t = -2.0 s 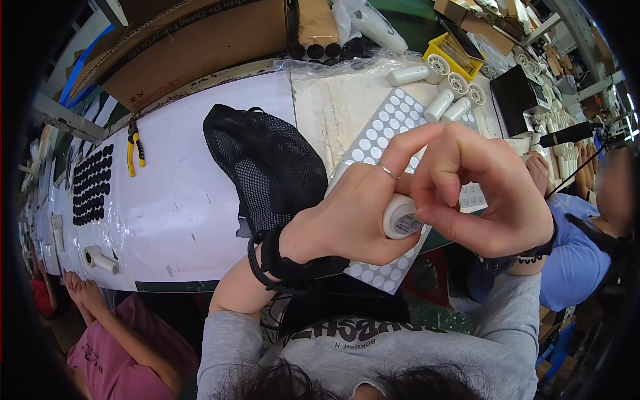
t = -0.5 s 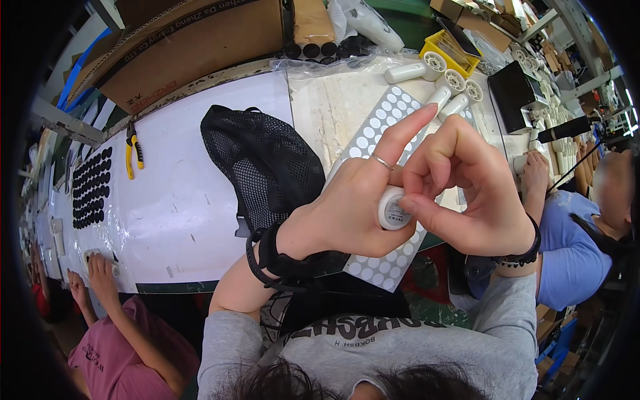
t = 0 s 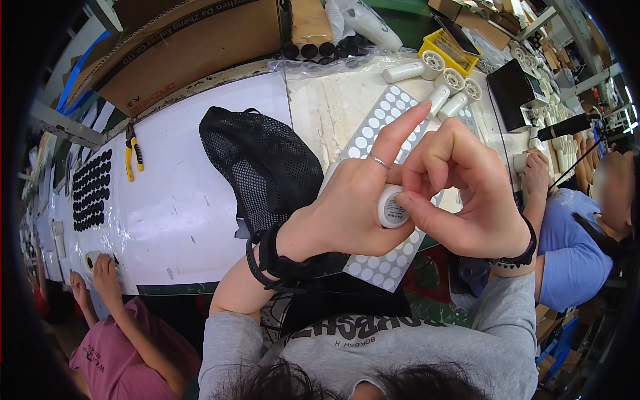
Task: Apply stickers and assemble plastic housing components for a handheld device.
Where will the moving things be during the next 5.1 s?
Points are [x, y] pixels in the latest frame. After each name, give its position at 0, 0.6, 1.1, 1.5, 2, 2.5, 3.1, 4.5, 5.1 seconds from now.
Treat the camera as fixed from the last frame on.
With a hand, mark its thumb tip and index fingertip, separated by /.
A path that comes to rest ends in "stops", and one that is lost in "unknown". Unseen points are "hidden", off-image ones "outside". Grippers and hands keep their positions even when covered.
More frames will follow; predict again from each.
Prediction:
right hand: [408, 201]/[442, 185] [405, 200]/[439, 185] [403, 198]/[433, 189] [408, 212]/[437, 213] [410, 211]/[446, 185] [409, 208]/[442, 182] [407, 208]/[440, 175] [404, 203]/[440, 192] [404, 201]/[437, 198]

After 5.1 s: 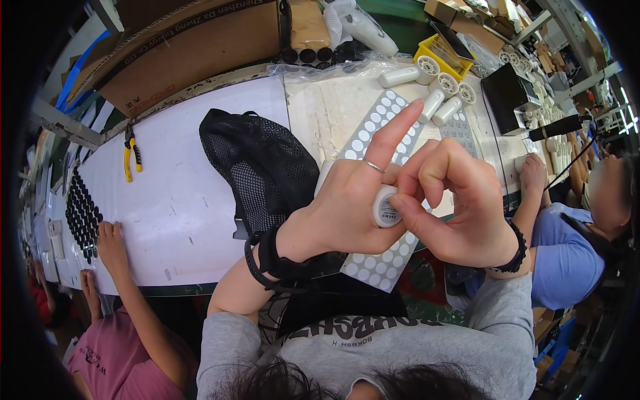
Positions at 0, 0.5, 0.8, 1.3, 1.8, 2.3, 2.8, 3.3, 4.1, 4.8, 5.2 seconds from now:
white handheld fan: [384, 206] [379, 208] [380, 210] [364, 242] [173, 208] [165, 205] [110, 294] stops
white handheld fan: [453, 106] [453, 106] [453, 106] [453, 106] [453, 106] [453, 106] [453, 106] [453, 106] [453, 106] [491, 114] [444, 113]
left hand: [408, 214]/[404, 110] [398, 208]/[402, 114] [395, 208]/[393, 114] [362, 219]/[344, 129] [107, 213]/[96, 164] [174, 180]/[168, 187] [170, 179]/[160, 162] unknown
right hand: [404, 201]/[437, 198] [403, 183]/[410, 178] [385, 209]/[392, 148] [434, 167]/[412, 147] [456, 197]/[451, 187] [455, 237]/[452, 230] [425, 242]/[413, 235] [278, 288]/[244, 296] [432, 156]/[431, 135] [447, 111]/[450, 106] [407, 115]/[394, 107]

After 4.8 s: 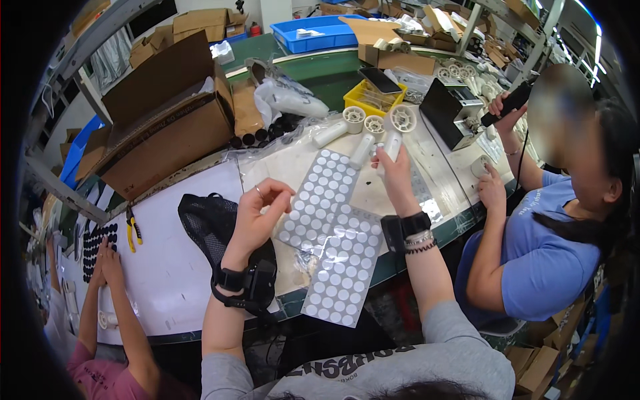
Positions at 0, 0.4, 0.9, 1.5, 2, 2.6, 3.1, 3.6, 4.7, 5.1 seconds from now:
white handheld fan: [394, 141] [332, 162] [335, 165] [375, 145] [382, 144] [379, 143] [353, 151] stops
white handheld fan: [366, 143] [366, 143] [366, 143] [367, 142] [368, 141] [311, 143] [308, 182] [301, 188] [304, 188] [306, 187]
left hand: [287, 196]/[292, 196] [283, 201]/[286, 198] [275, 201]/[276, 196] [339, 143]/[330, 144] [373, 153]/[360, 143] [312, 141]/[307, 146] [302, 178]/[305, 176] [296, 184]/[301, 185] [305, 189]/[305, 185] [308, 191]/[308, 183]
right hand: [381, 150]/[386, 145] [336, 167]/[326, 162] [337, 168]/[330, 163] [375, 148]/[371, 144] [383, 146]/[378, 146] [382, 143]/[375, 142] [357, 152]/[349, 155] stops

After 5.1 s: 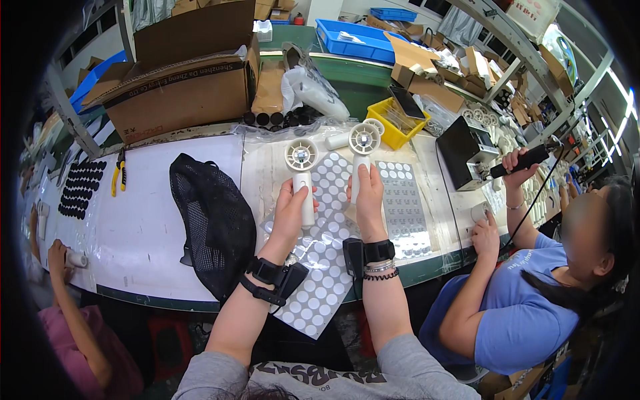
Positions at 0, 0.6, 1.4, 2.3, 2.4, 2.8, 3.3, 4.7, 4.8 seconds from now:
white handheld fan: [361, 162] [362, 163] [357, 163] [353, 164] [353, 164] [352, 166] [352, 165] [328, 184] [326, 185]
white handheld fan: [303, 182] [307, 182] [307, 183] [302, 184] [302, 184] [303, 183] [304, 183] [313, 211] [321, 226]
left hand: [303, 188]/[304, 180] [307, 186]/[309, 181] [307, 185]/[311, 181] [301, 183]/[307, 183] [301, 183]/[307, 183] [302, 184]/[307, 181] [304, 187]/[306, 182] [304, 228]/[306, 198] [311, 266]/[314, 213]
right hand: [362, 165]/[356, 163] [367, 164]/[358, 169] [365, 164]/[354, 170] [359, 165]/[351, 171] [358, 166]/[350, 170] [355, 169]/[348, 169] [355, 172]/[347, 169] [337, 199]/[336, 163] [336, 211]/[339, 169]

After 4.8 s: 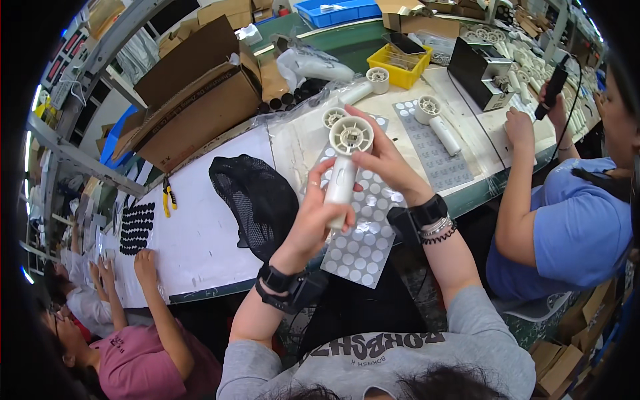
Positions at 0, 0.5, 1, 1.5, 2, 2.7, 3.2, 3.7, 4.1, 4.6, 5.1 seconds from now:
white handheld fan: [345, 170] [315, 230] [331, 200] [326, 207] [313, 216] [310, 217] [313, 221] [314, 206] [306, 185] [329, 218] [329, 223]
sheet of round stickers: [364, 231] [364, 231] [370, 229] [362, 231] [358, 242] [360, 241] [360, 242] [352, 238] [339, 246] stops
round gray printed label: hidden hidden hidden hidden hidden hidden hidden hidden [352, 197] [343, 205] [314, 216]
left hand: [342, 206]/[338, 161] [346, 219]/[335, 213] [349, 200]/[341, 199] [352, 195]/[349, 175] [340, 196]/[337, 188] [340, 201]/[339, 200] [344, 203]/[344, 202] [341, 177]/[337, 177] [324, 152]/[322, 155] [354, 242]/[337, 217] [347, 254]/[344, 218]
right hand: [354, 151]/[348, 116] [355, 211]/[351, 195] [389, 192]/[397, 167] [387, 199]/[375, 178] [363, 207]/[348, 182] [363, 211]/[341, 192] [360, 218]/[344, 207] [360, 195]/[353, 187] [356, 191]/[354, 189] [349, 195]/[347, 188] [326, 209]/[322, 205]

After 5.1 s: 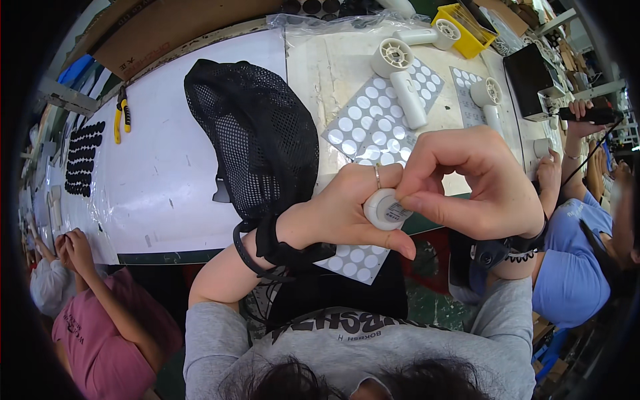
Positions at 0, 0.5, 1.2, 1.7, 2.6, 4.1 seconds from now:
white handheld fan: [383, 209] [383, 207] [384, 207] [385, 209] [380, 202] [128, 184]
sheet of round stickers: [365, 225] [365, 225] [365, 225] [365, 225] [365, 225] [356, 195]
left hand: [406, 261]/[406, 206] [405, 265]/[413, 200] [407, 265]/[414, 202] [408, 267]/[418, 202] [409, 251]/[402, 198] [130, 196]/[126, 194]
right hand: [416, 205]/[412, 198] [411, 201]/[407, 197] [411, 198]/[403, 193] [410, 199]/[402, 194] [418, 190]/[404, 170] [409, 155]/[418, 136]

